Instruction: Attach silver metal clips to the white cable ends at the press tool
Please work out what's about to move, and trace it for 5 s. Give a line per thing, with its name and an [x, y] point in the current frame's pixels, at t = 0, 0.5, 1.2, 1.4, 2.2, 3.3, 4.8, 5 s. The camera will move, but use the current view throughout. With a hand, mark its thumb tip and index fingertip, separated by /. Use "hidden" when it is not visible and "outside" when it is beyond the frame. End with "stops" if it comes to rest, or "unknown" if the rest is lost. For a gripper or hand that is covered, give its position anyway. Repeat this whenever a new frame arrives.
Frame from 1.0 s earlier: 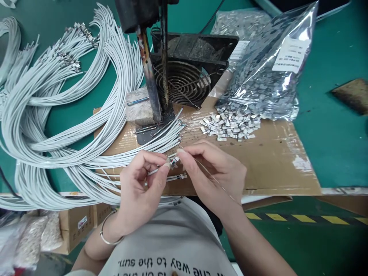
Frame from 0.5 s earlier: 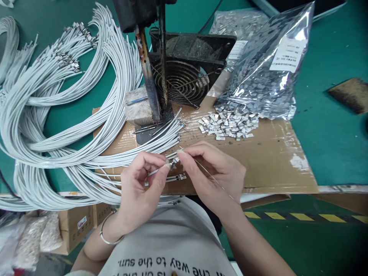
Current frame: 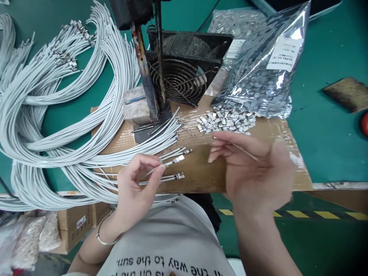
thin solder wire: [248, 153] [269, 158] [260, 155] [260, 156] [259, 153] [254, 173] [218, 169] [203, 171]
white cables with silver connectors: [161, 166] [158, 169] [161, 213] [157, 202] stops
small bunch of white cables with stripped ends: hidden hidden hidden hidden [140, 164] [156, 158] [148, 160] [146, 160]
left hand: [161, 165]/[160, 169] [152, 171]/[152, 164] [144, 193]/[145, 185] [135, 178]/[129, 165] [112, 171]/[116, 169] [163, 158]/[160, 165] [161, 158]/[154, 169] [159, 158]/[152, 169]
right hand: [281, 135]/[219, 137] [295, 134]/[233, 145] [278, 134]/[232, 147] [275, 135]/[232, 147] [272, 136]/[230, 148] [216, 134]/[215, 137] [184, 151]/[180, 152] [171, 158]/[164, 159]

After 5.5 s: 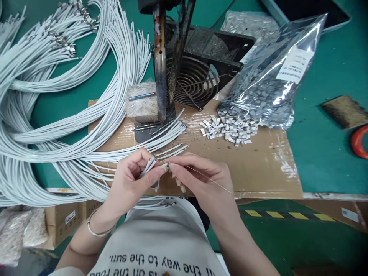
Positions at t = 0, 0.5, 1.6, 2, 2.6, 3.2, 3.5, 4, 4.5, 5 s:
thin solder wire: [207, 177] [206, 179] [214, 186] [210, 180] [198, 180] [207, 169] [207, 170] [216, 177] [209, 174] [212, 173]
small bunch of white cables with stripped ends: [149, 165] [150, 167] [150, 169] [153, 168] [148, 158] [150, 159] [150, 159] [149, 159] [149, 158] [151, 160]
small silver metal clip: [168, 165] [170, 166] [171, 167] [172, 165] [168, 159] [172, 157] [171, 157] [174, 157] [178, 156] [171, 158]
left hand: [168, 167]/[153, 173] [169, 172]/[155, 174] [164, 169]/[158, 175] [163, 166]/[160, 173] [165, 156]/[162, 163] stops
right hand: [169, 166]/[165, 165] [171, 166]/[168, 165] [172, 171]/[170, 167] [171, 166]/[171, 171] [170, 163]/[165, 160] [172, 157]/[169, 155] [173, 159]/[170, 154] [179, 156]/[173, 153] [182, 161]/[176, 153] [172, 158]/[170, 158]

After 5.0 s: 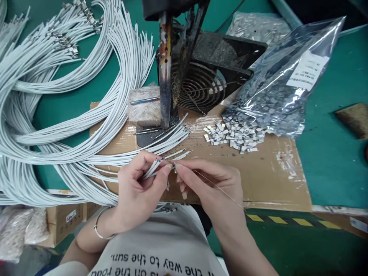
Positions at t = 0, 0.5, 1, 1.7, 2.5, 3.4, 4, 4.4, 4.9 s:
thin solder wire: [217, 186] [198, 190] [220, 176] [218, 182] hidden [207, 171] [210, 165] stops
small bunch of white cables with stripped ends: [153, 167] [152, 167] [149, 161] [148, 163] [145, 156] [140, 141] [140, 137] stops
small silver metal clip: [174, 166] [169, 166] [187, 160] [176, 159] [175, 156] [169, 137] [168, 132] stops
left hand: [166, 164]/[164, 171] [163, 162]/[161, 167] [164, 156]/[163, 162] [166, 159]/[164, 165] [166, 156]/[162, 162] [160, 139]/[158, 144] [160, 134]/[159, 139] stops
right hand: [174, 166]/[173, 167] [168, 169]/[167, 168] [189, 156]/[190, 153] [180, 157]/[178, 155] [197, 154]/[179, 142] [181, 149]/[184, 156] [179, 141]/[183, 148] stops

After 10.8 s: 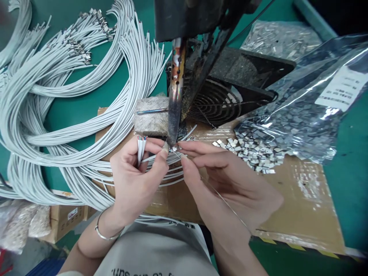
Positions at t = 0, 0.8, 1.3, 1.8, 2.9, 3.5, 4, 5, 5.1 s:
thin solder wire: [219, 194] [217, 194] [217, 194] [216, 193] [213, 191] [211, 190] [212, 191] [309, 190] [320, 190]
small bunch of white cables with stripped ends: [141, 149] [143, 150] [141, 150] [141, 150] [142, 150] [144, 149] [144, 150] [149, 168] [154, 181]
small silver metal clip: [175, 149] [176, 149] [175, 149] [174, 150] [175, 150] [175, 150] [175, 150] [180, 169] [179, 182]
left hand: [167, 152]/[167, 158] [168, 153]/[168, 157] [165, 151]/[167, 158] [165, 150]/[167, 157] [167, 150]/[167, 157] [167, 149]/[167, 158] [168, 151]/[167, 158] [167, 168]/[163, 176] [170, 178]/[163, 186]
right hand: [182, 162]/[185, 168] [181, 162]/[185, 166] [181, 161]/[185, 167] [181, 160]/[182, 164] [181, 160]/[180, 163] [181, 160]/[179, 162] [183, 159]/[182, 163] [319, 165]/[261, 176] outside/[277, 164]

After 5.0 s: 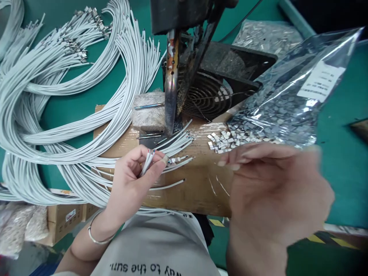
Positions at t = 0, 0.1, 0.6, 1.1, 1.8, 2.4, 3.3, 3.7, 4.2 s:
thin solder wire: [291, 171] [300, 170] [217, 225] [251, 229] [313, 236] [221, 211] [224, 205] [213, 201] [206, 209]
small bunch of white cables with stripped ends: [148, 161] [152, 173] [159, 181] [162, 191] [157, 177] [155, 180] [152, 180] [155, 184] [147, 171]
small silver metal clip: [177, 160] [176, 172] hidden hidden hidden hidden hidden hidden hidden
small silver metal clip: hidden hidden hidden hidden [251, 170] [173, 180] [173, 194] [173, 183] [171, 177]
left hand: [165, 160]/[161, 168] [168, 170]/[161, 177] [170, 182]/[171, 183] [175, 193]/[176, 201] [169, 174]/[166, 189] [174, 183]/[160, 186] [181, 201]/[161, 197] [168, 177]/[162, 189] [169, 173]/[165, 177]
right hand: [297, 146]/[249, 160] [355, 153]/[263, 150] [187, 196]/[182, 194] [205, 184]/[205, 178] [251, 173]/[248, 171] [178, 183]/[170, 178] [174, 194]/[174, 199] [171, 181]/[172, 189] [177, 182]/[170, 178]

